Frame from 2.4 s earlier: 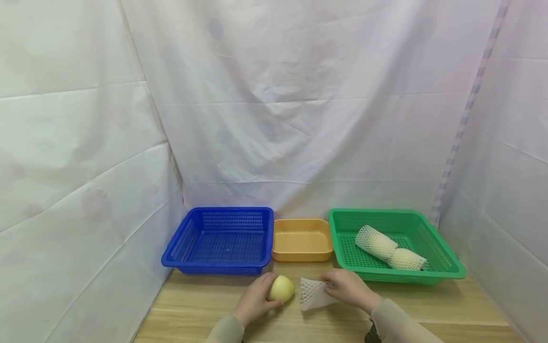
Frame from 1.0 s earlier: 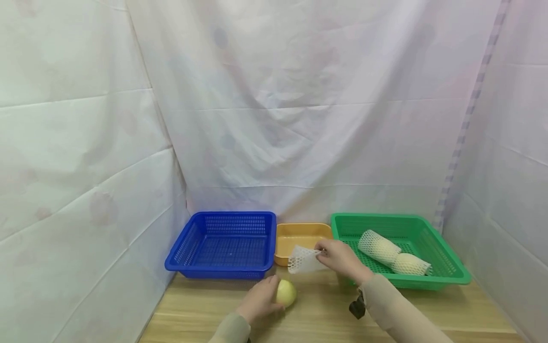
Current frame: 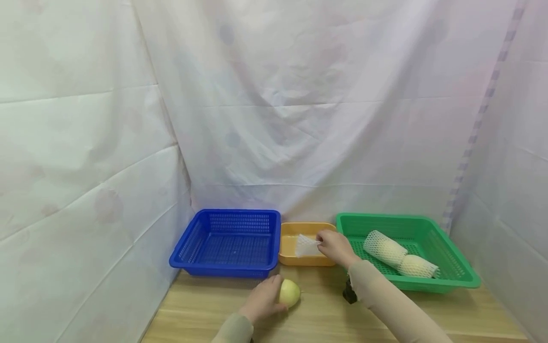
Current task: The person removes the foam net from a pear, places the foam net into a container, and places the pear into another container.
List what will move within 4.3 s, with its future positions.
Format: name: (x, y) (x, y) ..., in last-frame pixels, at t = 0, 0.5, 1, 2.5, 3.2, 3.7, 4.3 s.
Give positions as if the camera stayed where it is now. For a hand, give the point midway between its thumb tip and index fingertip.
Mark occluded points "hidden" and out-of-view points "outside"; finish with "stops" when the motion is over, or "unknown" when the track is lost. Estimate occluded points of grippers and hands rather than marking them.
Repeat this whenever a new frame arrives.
right hand: (318, 246) (321, 254) (322, 254) (321, 258) (322, 240) (324, 242) (325, 253)

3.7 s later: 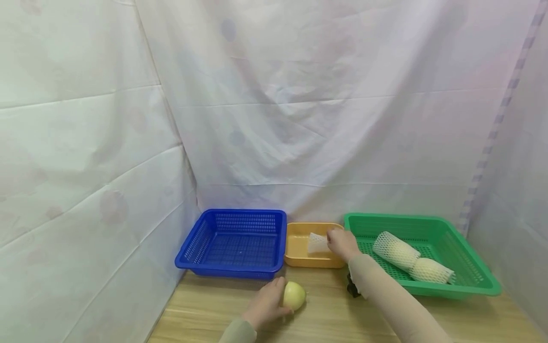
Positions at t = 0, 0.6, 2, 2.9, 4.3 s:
right hand: (331, 244) (332, 256) (340, 255) (356, 272) (362, 282)

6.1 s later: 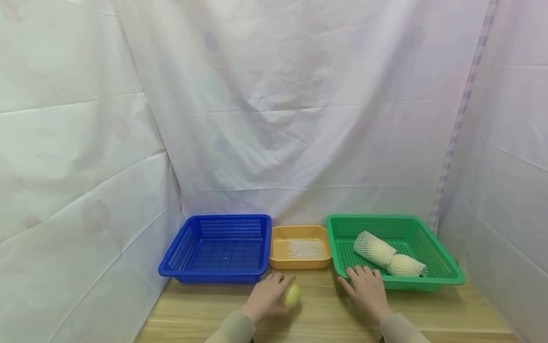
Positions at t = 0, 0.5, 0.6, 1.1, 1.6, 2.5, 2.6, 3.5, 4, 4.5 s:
bare yellow pear: (290, 295) (292, 291) (293, 290) (296, 281) (296, 273) (279, 250) (276, 249) (261, 240) (257, 238) (254, 241)
left hand: (292, 296) (295, 291) (295, 290) (298, 283) (298, 273) (281, 252) (279, 251) (263, 242) (260, 241) (255, 242)

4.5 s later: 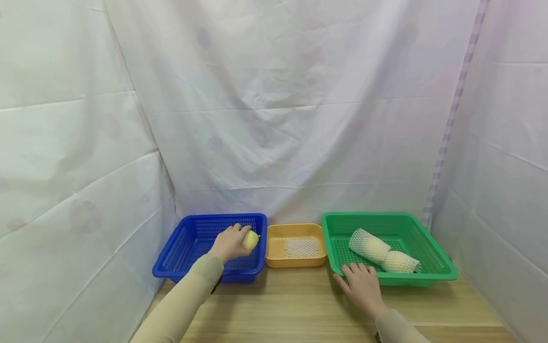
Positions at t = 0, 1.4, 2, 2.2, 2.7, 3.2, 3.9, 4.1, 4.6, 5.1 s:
bare yellow pear: (249, 240) (246, 253) (248, 254) (247, 254) (247, 257) (247, 259) stops
left hand: (250, 241) (247, 254) (248, 258) stops

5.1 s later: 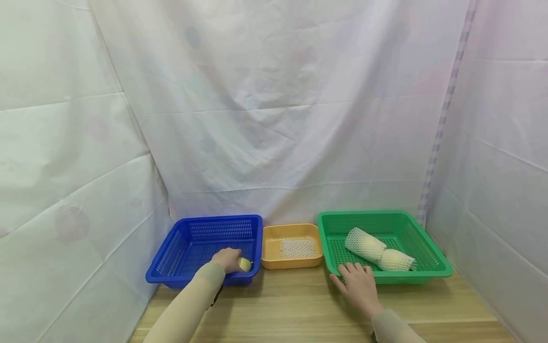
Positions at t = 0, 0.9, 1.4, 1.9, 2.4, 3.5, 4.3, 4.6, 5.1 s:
left hand: (243, 264) (241, 264) (241, 259) (246, 262) (253, 275) stops
right hand: (336, 277) (336, 277) (336, 278) (336, 278) (336, 278) (336, 277) (339, 271) (347, 263) (375, 248)

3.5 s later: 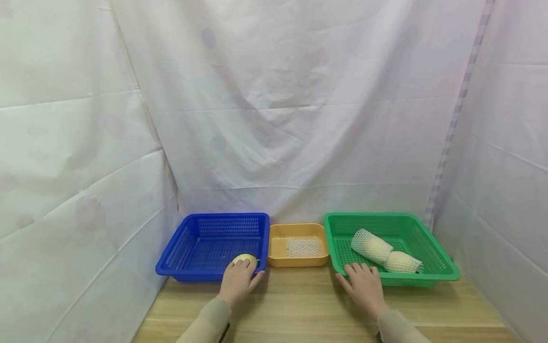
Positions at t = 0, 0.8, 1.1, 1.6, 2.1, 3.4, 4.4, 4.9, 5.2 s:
right hand: (341, 277) (344, 271) (352, 263) (382, 250) (392, 254) unknown

